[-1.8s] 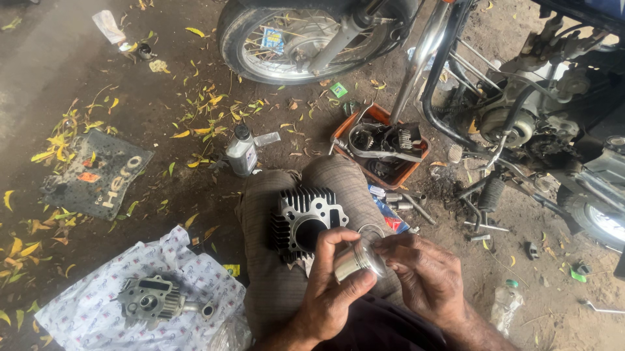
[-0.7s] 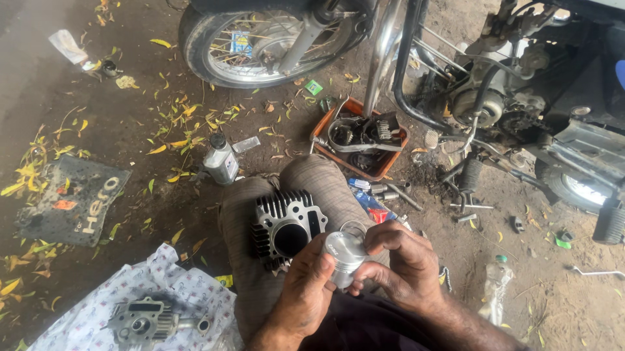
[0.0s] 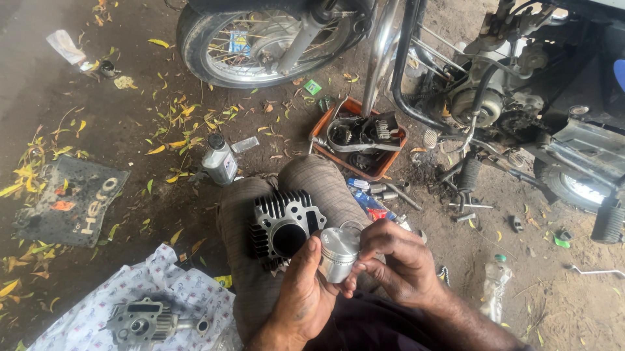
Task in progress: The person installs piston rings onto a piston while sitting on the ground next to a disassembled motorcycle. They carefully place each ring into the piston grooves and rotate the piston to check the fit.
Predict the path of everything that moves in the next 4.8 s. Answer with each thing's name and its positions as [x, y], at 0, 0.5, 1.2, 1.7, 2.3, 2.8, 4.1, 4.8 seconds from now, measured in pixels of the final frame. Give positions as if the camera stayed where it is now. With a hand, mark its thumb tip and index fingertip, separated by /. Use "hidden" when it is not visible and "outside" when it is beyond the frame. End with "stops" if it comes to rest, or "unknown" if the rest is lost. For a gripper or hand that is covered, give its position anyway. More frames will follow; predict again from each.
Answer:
silver piston: [338, 253] [341, 253] [341, 250] [343, 250] [351, 252] [353, 256] [350, 307] [336, 296]
left hand: [308, 239]/[345, 244] [332, 264]/[348, 242] [335, 252]/[349, 250] [356, 268]/[350, 243] [365, 277]/[353, 245] [368, 281]/[356, 250] [351, 321]/[350, 286] [344, 316]/[340, 283]
right hand: [357, 269]/[363, 258] [367, 263]/[370, 256] [366, 267]/[361, 259] [370, 268]/[358, 258] [376, 272]/[368, 264] [378, 274]/[374, 266] [372, 332]/[352, 286] [360, 245]/[361, 233]

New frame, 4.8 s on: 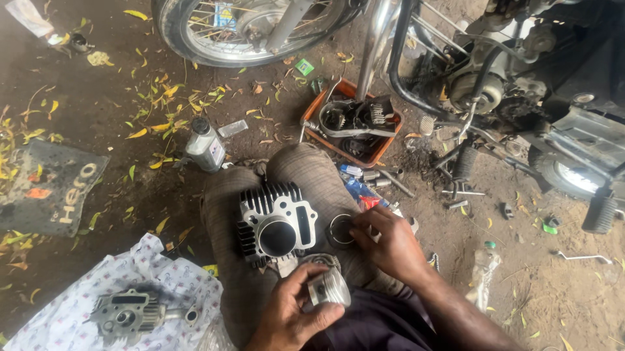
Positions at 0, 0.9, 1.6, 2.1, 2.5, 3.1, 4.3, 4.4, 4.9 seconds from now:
silver piston: [329, 290] [332, 274] [321, 258] [321, 253] [319, 253] [313, 258] [309, 263] [311, 264] [318, 253]
thin metal piston ring: [343, 229] [354, 275] [331, 242] [324, 244] [321, 247] [315, 256] hidden hidden hidden
left hand: [337, 311]/[334, 275] [324, 264]/[338, 253] [310, 252]/[327, 237] [321, 260]/[321, 232] [324, 269]/[317, 231] [311, 273]/[309, 236] [294, 258]/[307, 247] [296, 260]/[313, 248] [286, 237]/[308, 231]
right hand: [354, 235]/[355, 223] [346, 260]/[339, 257] [343, 271]/[345, 262] [337, 270]/[346, 252] [338, 274]/[343, 252] [331, 282]/[325, 232] [327, 287]/[320, 238] [330, 289]/[322, 237] [343, 288]/[324, 245]

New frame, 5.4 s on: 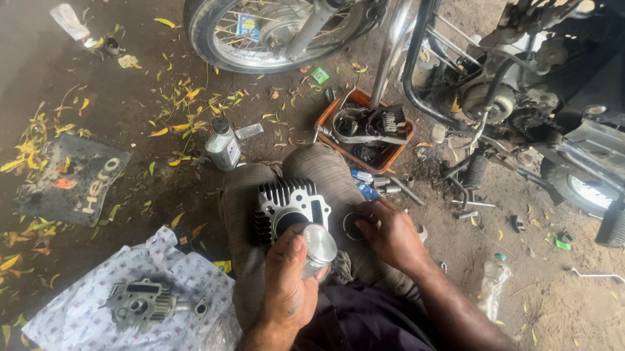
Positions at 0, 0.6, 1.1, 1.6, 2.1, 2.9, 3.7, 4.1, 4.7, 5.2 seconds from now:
silver piston: [315, 249] [331, 245] [333, 248] [320, 231] [318, 241] [319, 248] [339, 236] [340, 260] [337, 263] [345, 257]
thin metal piston ring: [356, 226] [354, 232] [338, 238] [323, 227] [321, 239] hidden hidden hidden hidden hidden
left hand: [296, 238]/[317, 233] [308, 224]/[329, 223] [320, 231]/[329, 218] [319, 241]/[310, 211] [318, 254]/[311, 219] [294, 240]/[322, 229] [316, 224]/[328, 212] [321, 247]/[321, 225] [320, 261]/[317, 249] [340, 255]/[335, 239]
right hand: [362, 224]/[362, 211] [362, 215]/[359, 209] [337, 225]/[332, 218] [342, 256]/[337, 213] [344, 262]/[332, 217] [331, 272]/[326, 227] [350, 265]/[337, 219] [347, 282]/[343, 243] [348, 286]/[344, 249] [353, 278]/[348, 246]

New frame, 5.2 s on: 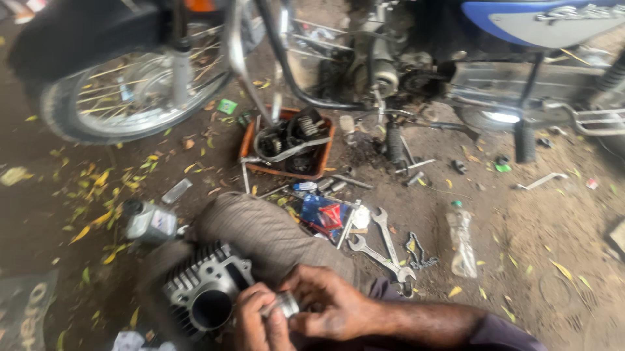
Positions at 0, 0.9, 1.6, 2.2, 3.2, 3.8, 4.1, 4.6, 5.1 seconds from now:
silver piston: [281, 307] [289, 295] [301, 305] [302, 311] [300, 309] [286, 315] [289, 316] [271, 297] [225, 329]
left hand: [275, 309]/[268, 292] [288, 318]/[277, 280] [297, 315]/[288, 303] [300, 328]/[294, 311] [295, 321]/[288, 310] [282, 326]/[274, 316] [282, 328]/[274, 321] [273, 323]/[254, 284] [187, 338]/[211, 301]
right hand: [295, 326]/[280, 294] [310, 302]/[291, 274] [318, 293]/[299, 280] [312, 300]/[295, 290] [318, 298]/[299, 285] [308, 323]/[287, 294] [306, 327]/[284, 298] [294, 317]/[275, 273] [270, 300]/[251, 270]

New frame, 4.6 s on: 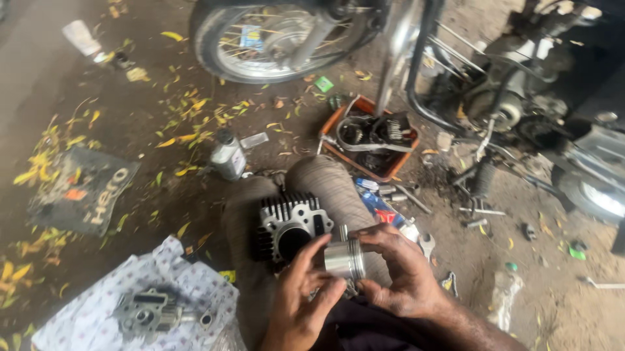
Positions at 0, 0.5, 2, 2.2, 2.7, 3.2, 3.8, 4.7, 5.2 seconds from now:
silver piston: [344, 259] [300, 267] [346, 237] [346, 240] [346, 244] [344, 239] stops
left hand: [337, 282]/[327, 242] [266, 260]/[295, 239] [334, 261]/[330, 217] [337, 268]/[327, 216] [336, 272]/[322, 223] [337, 266]/[330, 222] [349, 268]/[339, 220] [343, 263]/[330, 219] [347, 268]/[331, 213]
right hand: [360, 285]/[359, 238] [344, 261]/[336, 227] [356, 263]/[351, 220] [356, 262]/[348, 219] [357, 263]/[349, 221] [355, 259]/[348, 218] [363, 225]/[346, 219] [359, 234]/[342, 220] [362, 233]/[346, 221]

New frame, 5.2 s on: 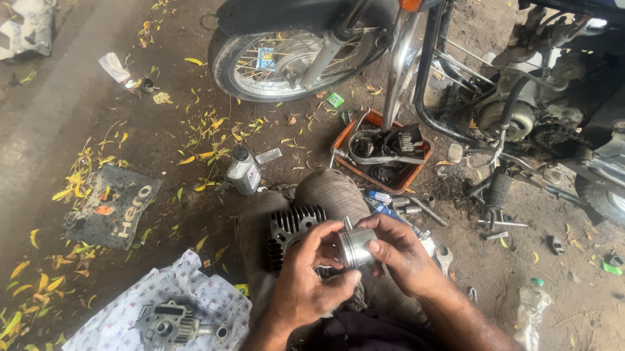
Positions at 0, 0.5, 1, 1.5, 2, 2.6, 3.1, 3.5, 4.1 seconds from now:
left hand: [356, 277]/[341, 223] [352, 271]/[344, 227] [343, 254]/[345, 236] [353, 271]/[343, 223] [346, 253]/[344, 231] [345, 265]/[339, 222] [356, 265]/[348, 221] stops
right hand: [372, 244]/[358, 233] [378, 241]/[359, 231] [370, 256]/[354, 228] [378, 236]/[361, 234] [371, 258]/[355, 223] [377, 238]/[361, 223] [379, 231]/[361, 231] [373, 258]/[360, 223] [376, 245]/[360, 225]

